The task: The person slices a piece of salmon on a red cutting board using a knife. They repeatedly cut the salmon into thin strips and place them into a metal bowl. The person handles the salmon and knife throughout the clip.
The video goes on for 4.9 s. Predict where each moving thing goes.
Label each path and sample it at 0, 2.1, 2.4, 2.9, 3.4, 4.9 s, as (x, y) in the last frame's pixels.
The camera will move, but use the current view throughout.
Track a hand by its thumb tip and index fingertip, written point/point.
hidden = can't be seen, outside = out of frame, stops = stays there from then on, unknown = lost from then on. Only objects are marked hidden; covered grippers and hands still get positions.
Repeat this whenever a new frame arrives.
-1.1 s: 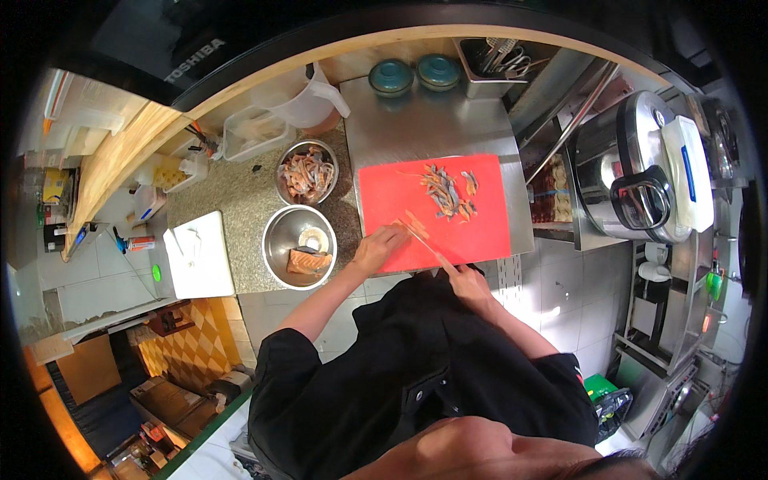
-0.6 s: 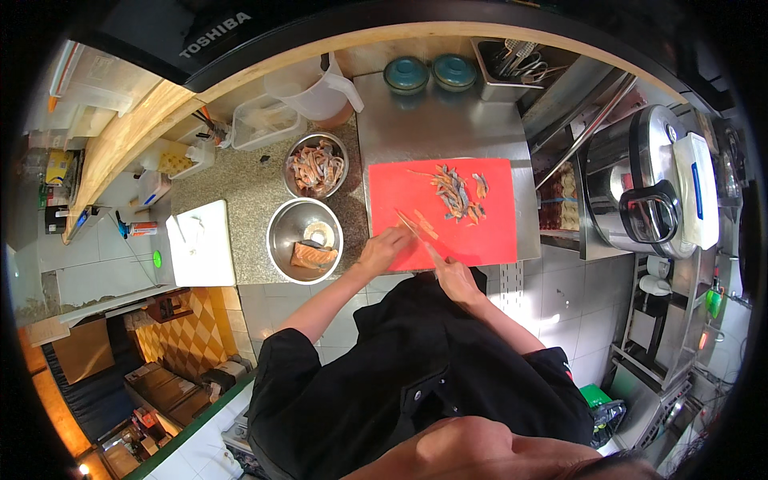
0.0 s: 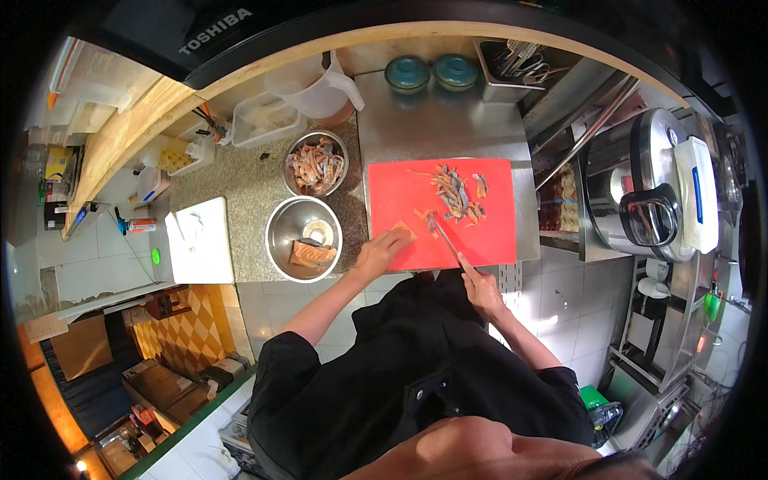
kitchen knife: (451, 246) (431, 264) (438, 267) (415, 253) (437, 274) (411, 259)
small salmon piece: (402, 232) (398, 237) (396, 237) (393, 237) stops
left hand: (395, 249)/(410, 237) (391, 258)/(401, 246) (390, 259)/(400, 244) (389, 258)/(399, 246) (390, 256)/(399, 244) (387, 260)/(392, 250)
right hand: (465, 279)/(460, 252) (450, 291)/(435, 263) (461, 301)/(447, 275) (435, 282)/(424, 254) (462, 310)/(447, 282) (431, 286)/(419, 260)

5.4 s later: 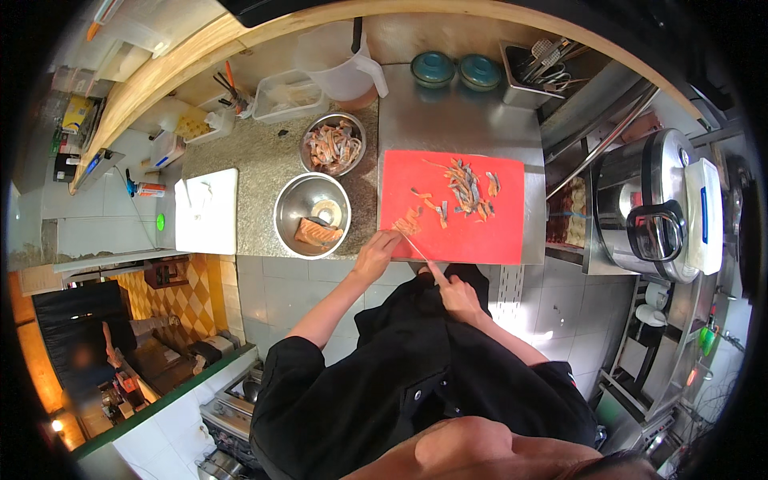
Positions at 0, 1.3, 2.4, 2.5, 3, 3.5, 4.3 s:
kitchen knife: (424, 257) (477, 208) (453, 170) (451, 166) (382, 110) (399, 124) (452, 162)
pile of thin salmon strips: (467, 190) (468, 190) (459, 200) (458, 198) (361, 149) (326, 147) (327, 148)
left hand: (390, 249)/(399, 237) (445, 185)/(437, 173) (449, 218)/(448, 183) (450, 214)/(451, 187) (362, 158)/(363, 138) (323, 147)/(321, 133) (426, 218)/(431, 208)
right hand: (447, 290)/(432, 262) (482, 229)/(491, 229) (456, 218)/(462, 190) (452, 216)/(456, 193) (363, 155)/(380, 148) (388, 162)/(396, 156) (459, 199)/(465, 195)

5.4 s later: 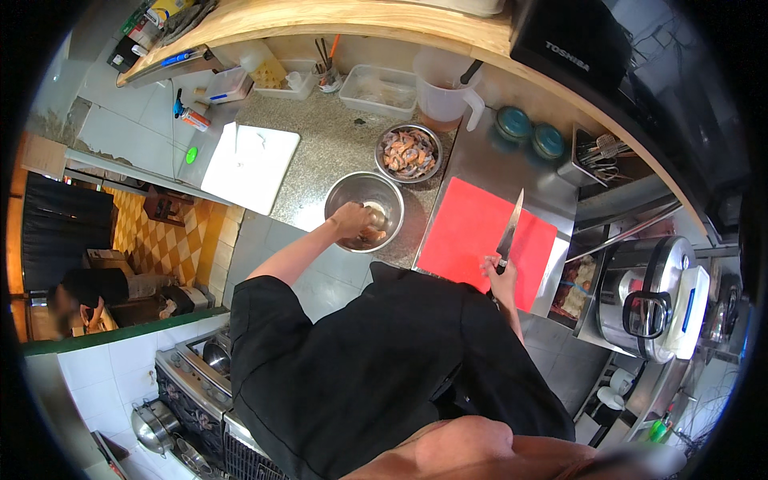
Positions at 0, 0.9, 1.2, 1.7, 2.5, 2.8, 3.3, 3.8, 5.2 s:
kitchen knife: (509, 234) (497, 230) (504, 235) (459, 201) (440, 156) (531, 234) (531, 245) (524, 261) (544, 257)
long salmon fillet: (367, 229) (363, 203) (361, 197) (343, 191) (367, 159) (475, 215) (499, 243) (503, 269) (530, 238)
left hand: (362, 226)/(366, 219) (355, 186)/(351, 185) (347, 169)/(349, 174) (328, 144)/(318, 138) (312, 107)/(297, 91) (443, 166)/(438, 147) (467, 242)/(486, 225) (492, 297)/(500, 282) (493, 228)/(496, 241)
right hand: (488, 260)/(495, 266) (477, 258)/(483, 263) (481, 261)/(486, 267) (429, 233)/(441, 233) (414, 200)/(430, 200) (505, 255)/(518, 258) (506, 273)/(517, 275) (508, 293)/(518, 293) (530, 282)/(532, 281)

